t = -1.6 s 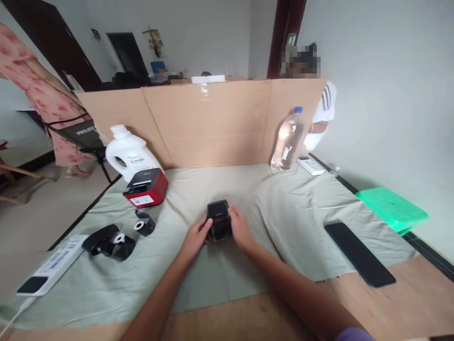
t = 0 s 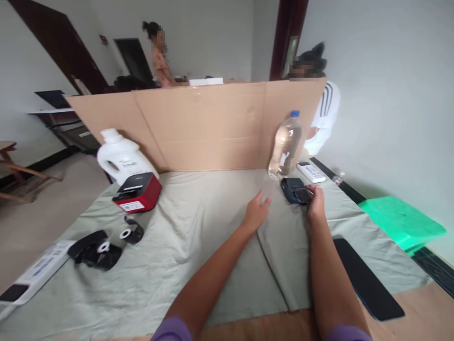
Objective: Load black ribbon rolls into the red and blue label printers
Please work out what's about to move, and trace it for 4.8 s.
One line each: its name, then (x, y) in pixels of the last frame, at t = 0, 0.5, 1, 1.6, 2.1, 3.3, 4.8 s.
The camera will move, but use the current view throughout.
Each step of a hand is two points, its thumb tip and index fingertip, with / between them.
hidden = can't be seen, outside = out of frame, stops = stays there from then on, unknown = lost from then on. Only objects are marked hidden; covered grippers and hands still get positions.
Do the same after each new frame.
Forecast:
red and black label printer: (138, 193) (138, 193) (142, 188) (206, 218) (204, 220) (204, 220) (201, 224)
left hand: (268, 196)/(261, 189) (111, 194)/(109, 191) (117, 192)/(124, 188) (187, 229)/(189, 214) (184, 232)/(184, 216) (187, 226)/(186, 223) (177, 231)/(183, 220)

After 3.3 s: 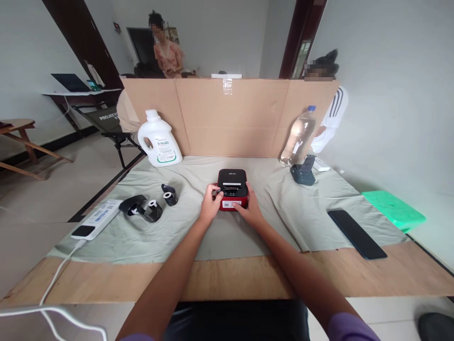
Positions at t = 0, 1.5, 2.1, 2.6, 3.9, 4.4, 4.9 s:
black ribbon roll with wide tail: (153, 210) (153, 210) (153, 210) (153, 210) (150, 207) (150, 198) (193, 184)
thin black ribbon roll: hidden (231, 180) (178, 170) (177, 175) (181, 178) stops
right hand: (235, 203)/(246, 182) (233, 183)/(231, 180) (183, 172)/(185, 166) (182, 180)/(185, 174) (159, 204)/(147, 205) (149, 204)/(148, 198) (194, 186)/(193, 183)

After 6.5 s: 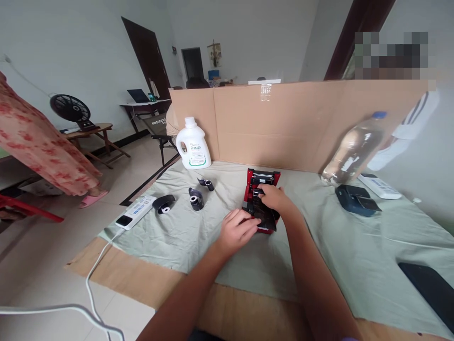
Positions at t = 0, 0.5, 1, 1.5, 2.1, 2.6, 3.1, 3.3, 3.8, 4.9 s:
black ribbon roll with wide tail: (258, 195) (256, 195) (260, 205) (260, 205) (260, 205) hidden hidden hidden hidden hidden
thin black ribbon roll: (208, 184) (208, 184) (208, 184) (208, 184) (208, 184) (208, 184) (208, 184) (208, 184) (209, 184) (175, 214)
left hand: (255, 224)/(260, 221) (254, 221)/(259, 220) (252, 219)/(257, 218) (252, 220)/(257, 220) (253, 222)/(258, 220) (252, 224)/(258, 223) (244, 212)/(246, 198) (243, 210)/(247, 200) (212, 189)/(214, 179) (232, 203)/(233, 198)
right hand: (261, 193)/(256, 190) (262, 198)/(255, 196) (259, 191)/(259, 196) (277, 173)/(275, 171) (274, 188)/(275, 191) (273, 198)/(271, 187) (271, 203)/(277, 187) (271, 204)/(270, 192) (275, 200)/(272, 192) (275, 219)/(273, 203)

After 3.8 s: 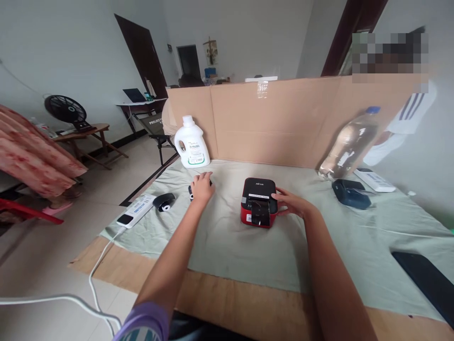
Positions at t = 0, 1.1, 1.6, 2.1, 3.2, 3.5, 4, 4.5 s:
dark blue label printer: (351, 194) (351, 194) (351, 194) (351, 194) (350, 191) (310, 193) (264, 203) (264, 205)
red and black label printer: (259, 203) (259, 202) (226, 177) (197, 170) stops
thin black ribbon roll: (208, 182) (175, 211) stops
left hand: (212, 186)/(213, 177) (231, 200)/(232, 195) (212, 177)/(216, 178) (186, 168)/(187, 170) (235, 235)/(241, 220) (236, 237)/(241, 223) (236, 238)/(241, 222) (236, 234)/(240, 221)
right hand: (273, 195)/(271, 188) (273, 214)/(271, 199) (230, 192)/(232, 174) (198, 177)/(200, 162) (340, 197)/(362, 198) (302, 200)/(322, 198) (256, 210)/(275, 206) (260, 207)/(277, 194)

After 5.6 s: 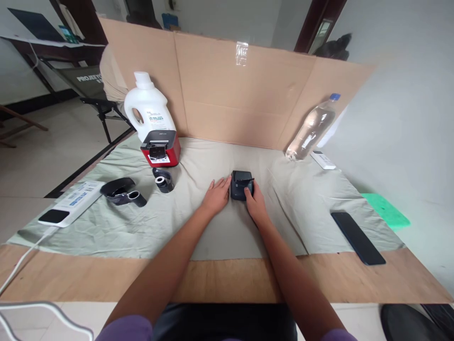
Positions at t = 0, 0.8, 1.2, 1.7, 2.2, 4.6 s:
thin black ribbon roll: (138, 199) (138, 199) (138, 199) (138, 199) (138, 199) (118, 199)
left hand: (227, 191)/(232, 177) (227, 191)/(232, 178) (226, 188)/(232, 173) (230, 180)/(234, 164) (238, 171)/(242, 170) (131, 201)/(131, 202)
right hand: (247, 188)/(251, 180) (234, 196)/(250, 179) stops

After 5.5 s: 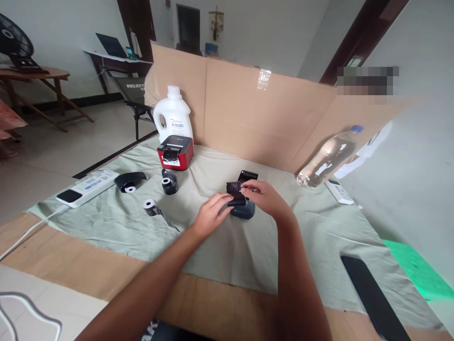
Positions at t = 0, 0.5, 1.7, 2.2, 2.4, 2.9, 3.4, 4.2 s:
left hand: (230, 209)/(235, 201) (237, 211)/(235, 206) (238, 219)/(243, 206) (238, 221)/(246, 209) (237, 221)/(246, 210) (238, 222)/(246, 212) (238, 222)/(246, 212) (237, 213)/(232, 196)
right hand: (242, 190)/(239, 190) (235, 194)/(239, 186) (245, 192)/(241, 188) (247, 189)/(250, 184) (252, 183)/(257, 173) (249, 195)/(246, 187) (246, 197)/(245, 187) (242, 192)/(242, 193)

